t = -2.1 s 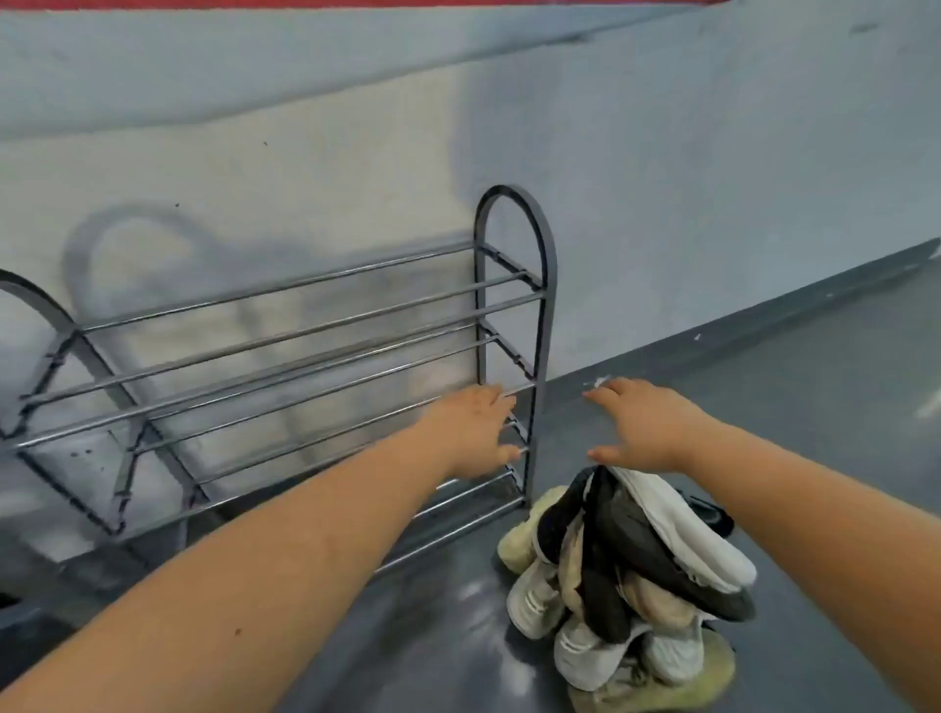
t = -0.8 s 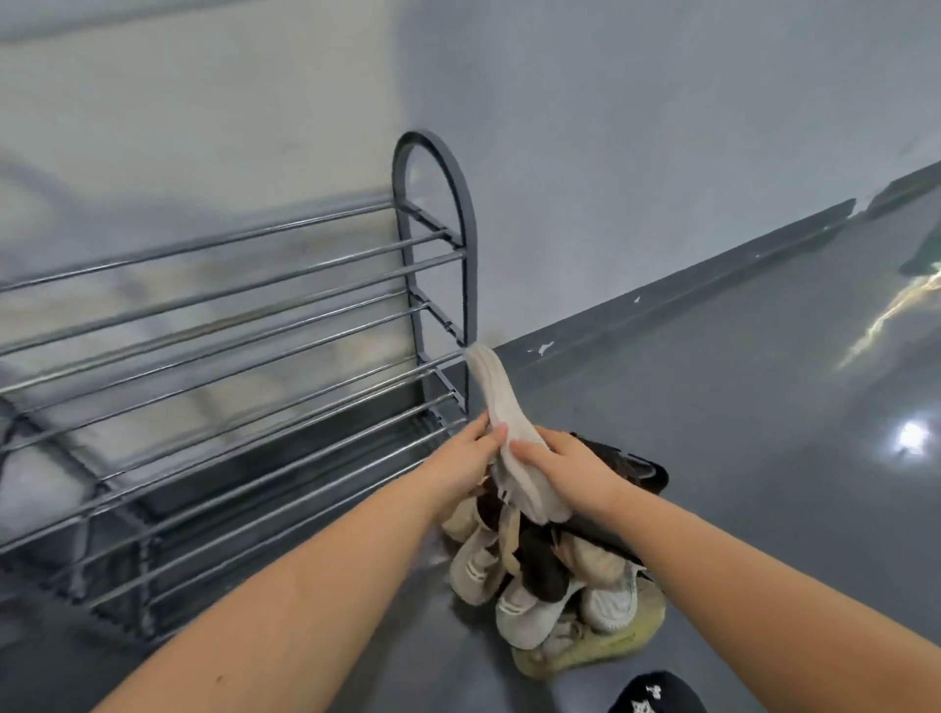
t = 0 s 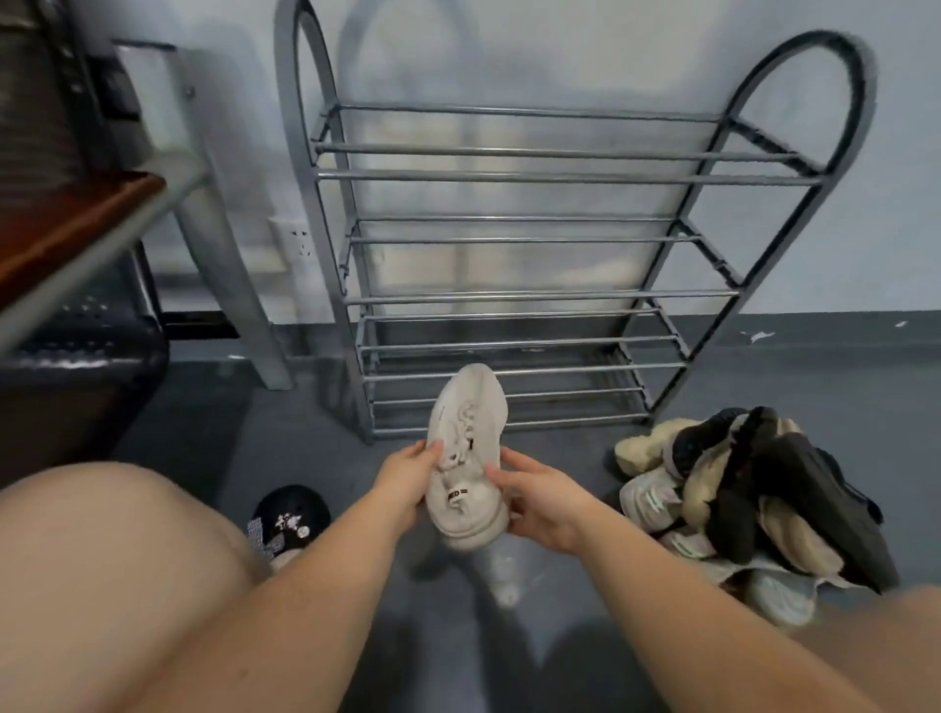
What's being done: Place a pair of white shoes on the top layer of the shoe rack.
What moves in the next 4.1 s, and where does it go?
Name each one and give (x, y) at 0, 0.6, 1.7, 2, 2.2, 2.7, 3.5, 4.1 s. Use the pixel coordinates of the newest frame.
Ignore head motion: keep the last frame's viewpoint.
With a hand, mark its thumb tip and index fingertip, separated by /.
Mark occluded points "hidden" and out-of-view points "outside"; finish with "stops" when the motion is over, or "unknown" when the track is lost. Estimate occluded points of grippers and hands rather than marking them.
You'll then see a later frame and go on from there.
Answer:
white sneaker with black heel marks: (468, 453) (408, 514) (382, 498) stops
black sneaker with orange marks: (826, 507) (826, 507) (826, 507) (826, 507) (841, 488) (830, 490) (540, 408) (519, 484)
left hand: (442, 449)/(447, 450) (383, 505)/(391, 501) (608, 497)/(601, 448) (761, 483)/(735, 439) (808, 469)/(769, 434) (775, 442)/(772, 444) (533, 411)/(526, 365) (481, 474)/(481, 503)
right hand: (484, 474)/(474, 452) (423, 519)/(415, 509) (658, 517)/(667, 457) (817, 492)/(833, 449) (840, 497)/(879, 468) (814, 483)/(842, 460) (571, 369)/(542, 410) (518, 502)/(499, 499)

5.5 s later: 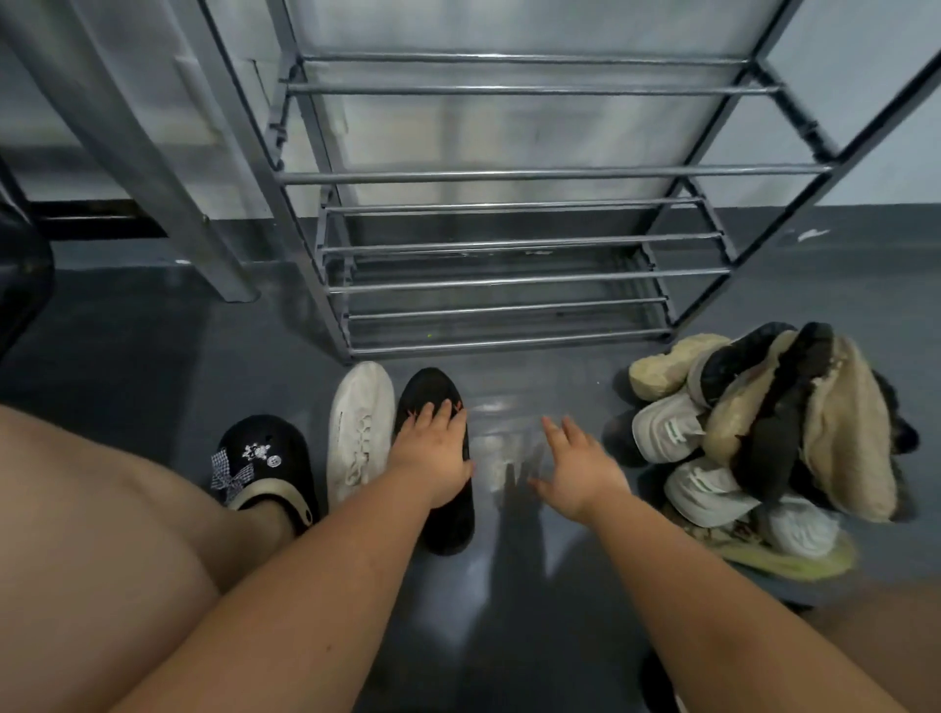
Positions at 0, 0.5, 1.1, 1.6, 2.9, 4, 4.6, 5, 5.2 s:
beige sneaker with yellow accent: (850, 429) (850, 429) (873, 429) (854, 405) (531, 410) (504, 444) (501, 419) stops
left hand: (476, 453)/(462, 398) (617, 458)/(611, 394) (856, 480)/(821, 426) (854, 450)/(816, 395) (491, 415)/(513, 429) (494, 457)/(481, 441) (549, 481)/(550, 416) (687, 478)/(683, 414) (731, 461)/(716, 413)
right hand: (531, 472)/(546, 409) (781, 457)/(832, 400) (890, 463)/(879, 478) (851, 452)/(834, 449) (528, 439)/(523, 426) (518, 463)/(527, 447) (642, 462)/(667, 401) (799, 466)/(853, 439) (805, 461)/(840, 443)

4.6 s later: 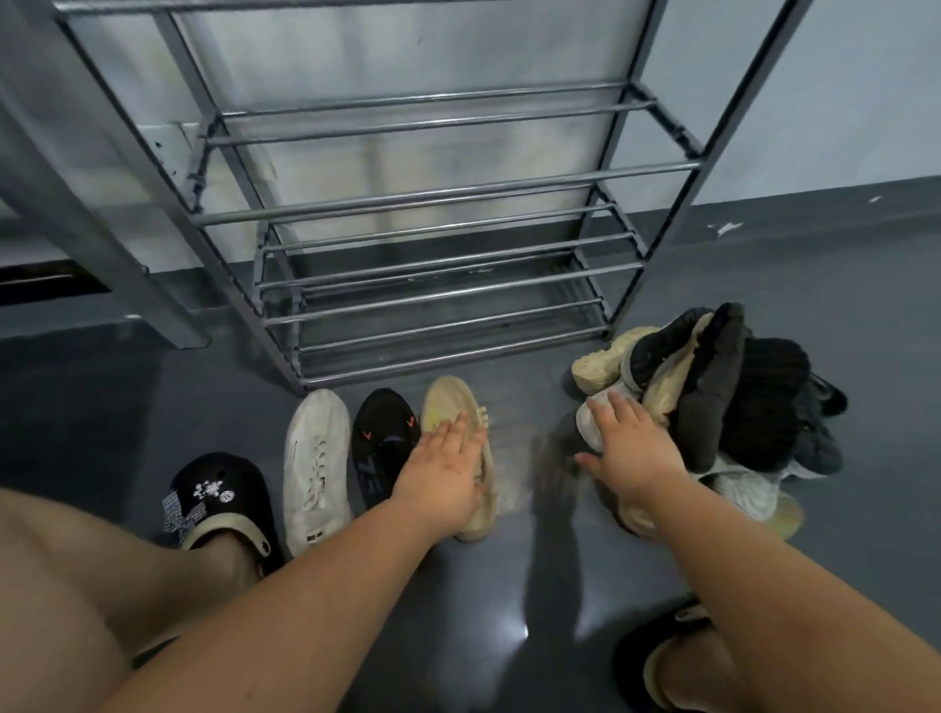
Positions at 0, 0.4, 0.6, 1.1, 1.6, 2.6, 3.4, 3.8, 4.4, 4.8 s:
black sneaker with red tabs: (710, 388) (710, 388) (710, 388) (718, 383) (703, 361) (487, 440) (529, 453) stops
cream and mauve sneaker: (670, 375) (670, 375) (670, 375) (670, 375) (670, 375) (670, 375) (670, 375) (670, 375) (692, 371) (707, 367)
left hand: (486, 474)/(484, 414) (613, 454)/(606, 396) (655, 433)/(641, 393) (704, 439)/(679, 418) (655, 368)/(670, 374) (476, 484)/(473, 475) (517, 491)/(504, 462) (573, 430)/(565, 390) (645, 403)/(637, 392) (681, 406)/(673, 389)
right hand: (575, 446)/(593, 387) (716, 430)/(763, 400) (722, 426)/(756, 406) (735, 408)/(733, 408) (706, 377)/(676, 381) (510, 470)/(511, 454) (560, 468)/(577, 446) (642, 429)/(659, 405) (671, 400)/(699, 395) (699, 394)/(700, 393)

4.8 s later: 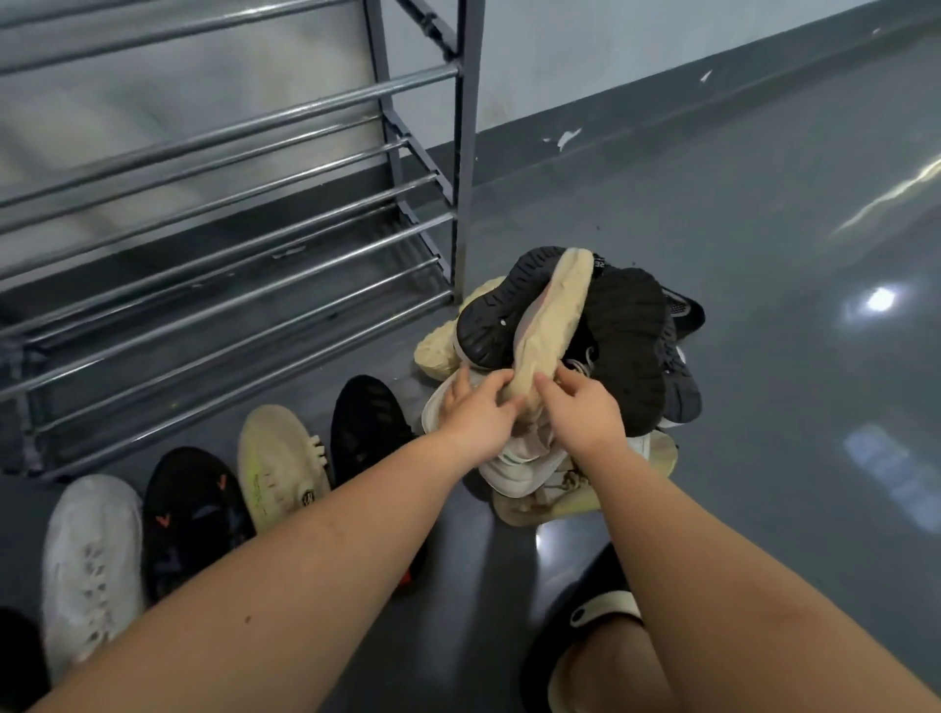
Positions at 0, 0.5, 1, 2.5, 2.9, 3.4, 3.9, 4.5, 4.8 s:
cream and mauve sneaker: (550, 326) (448, 361) (262, 507) (313, 686) stops
black sneaker with green accents: (504, 309) (504, 309) (504, 309) (504, 309) (504, 309) (504, 309) (520, 295) (411, 400) (294, 450)
left hand: (521, 391)/(514, 367) (430, 440)/(444, 398) (184, 588)/(226, 565) (289, 576)/(293, 518) (438, 489)/(437, 422) (466, 362)/(449, 324) (476, 320)/(462, 311) (306, 457)/(289, 398) (197, 503)/(263, 486)
right hand: (539, 370)/(547, 360) (443, 381)/(428, 403) (200, 582)/(216, 579) (381, 529)/(391, 456) (536, 447)/(559, 385) (505, 363)/(536, 331) (484, 336)/(525, 320) (343, 378)/(364, 399) (289, 459)/(272, 476)

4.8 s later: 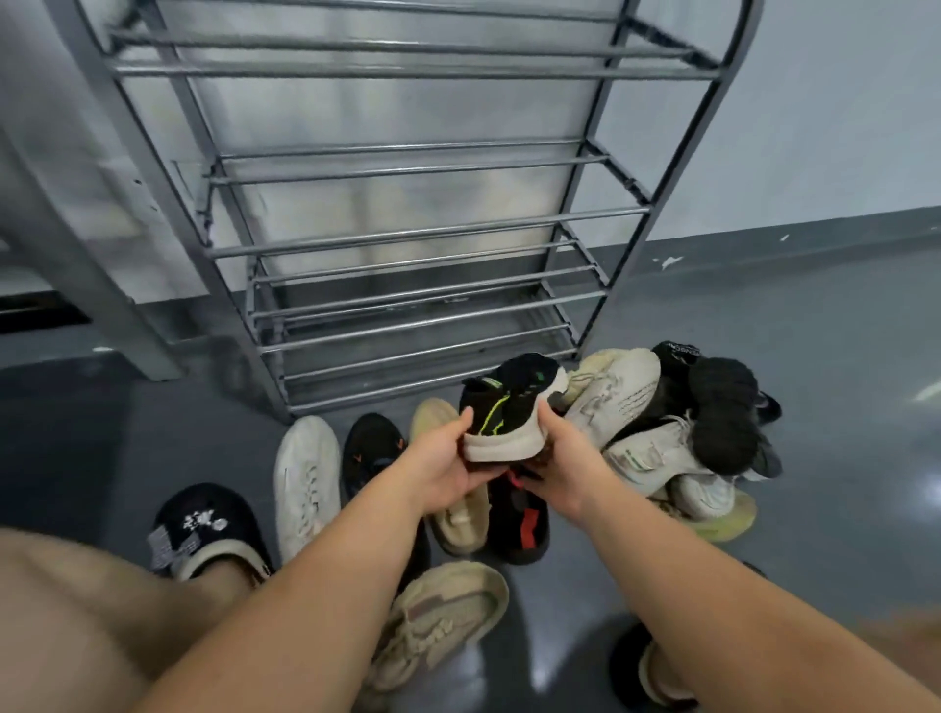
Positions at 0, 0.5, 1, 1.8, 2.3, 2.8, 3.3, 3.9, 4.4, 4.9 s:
black sneaker with green accents: (510, 407) (493, 483) (502, 516) (531, 649) stops
black sneaker with silver pattern: (723, 415) (723, 415) (723, 415) (723, 415) (723, 415) (723, 415) (723, 405) (580, 386) (471, 441) (471, 510)
left hand: (476, 412)/(500, 419) (483, 537)/(495, 515) (472, 578)/(491, 545) (512, 596)/(514, 568) (590, 476)/(585, 444) (690, 441)/(676, 418) (702, 429)/(687, 416) (544, 430)/(546, 387) (453, 449)/(467, 463) (452, 528)/(453, 514)
right hand: (536, 398)/(503, 416) (511, 494)/(504, 505) (539, 483)/(553, 490) (622, 520)/(645, 528) (658, 457)/(687, 449) (730, 448)/(752, 472) (737, 436)/(744, 449) (565, 370)/(576, 397) (481, 439)/(455, 461) (479, 528)/(473, 525)

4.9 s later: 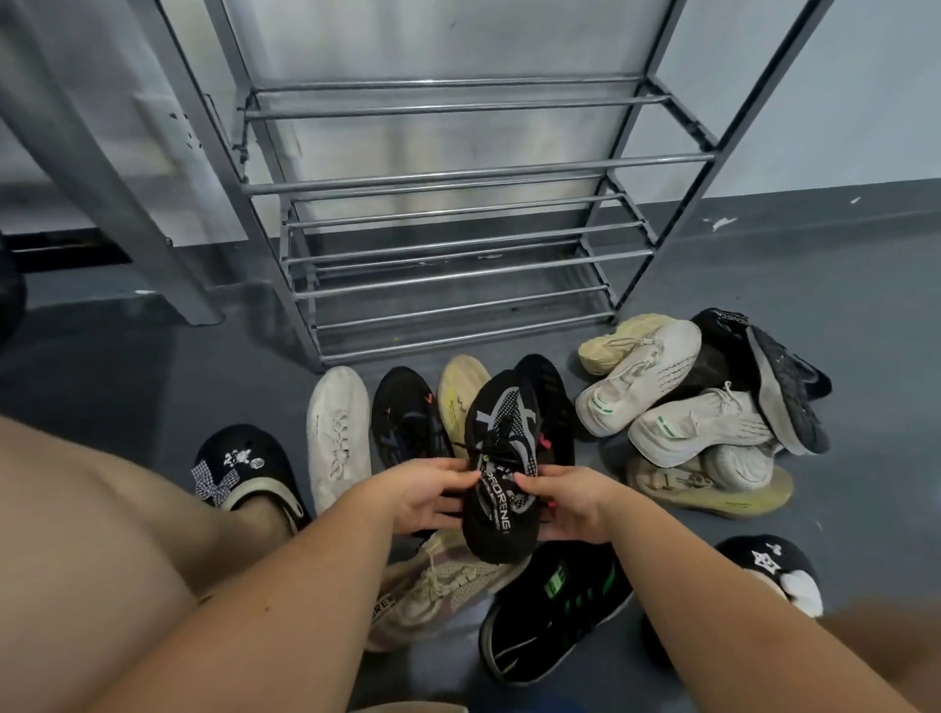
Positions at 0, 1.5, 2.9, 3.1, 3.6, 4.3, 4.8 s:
black sneaker with silver pattern: (501, 465) (420, 437) stops
white knit sneaker with green heel stripe: (697, 425) (697, 425) (556, 392) (485, 421) (480, 433) (476, 418) (476, 418)
left hand: (482, 480)/(483, 468) (644, 428)/(632, 393) (529, 389)/(522, 401) (466, 430)/(471, 432) (463, 449)/(460, 436) (547, 428)/(542, 389) (593, 413)/(582, 376)
right hand: (509, 483)/(502, 480) (680, 454)/(713, 422) (577, 399)/(588, 394) (509, 416)/(509, 415) (496, 437)/(497, 438) (617, 443)/(638, 419) (630, 418)/(661, 409)

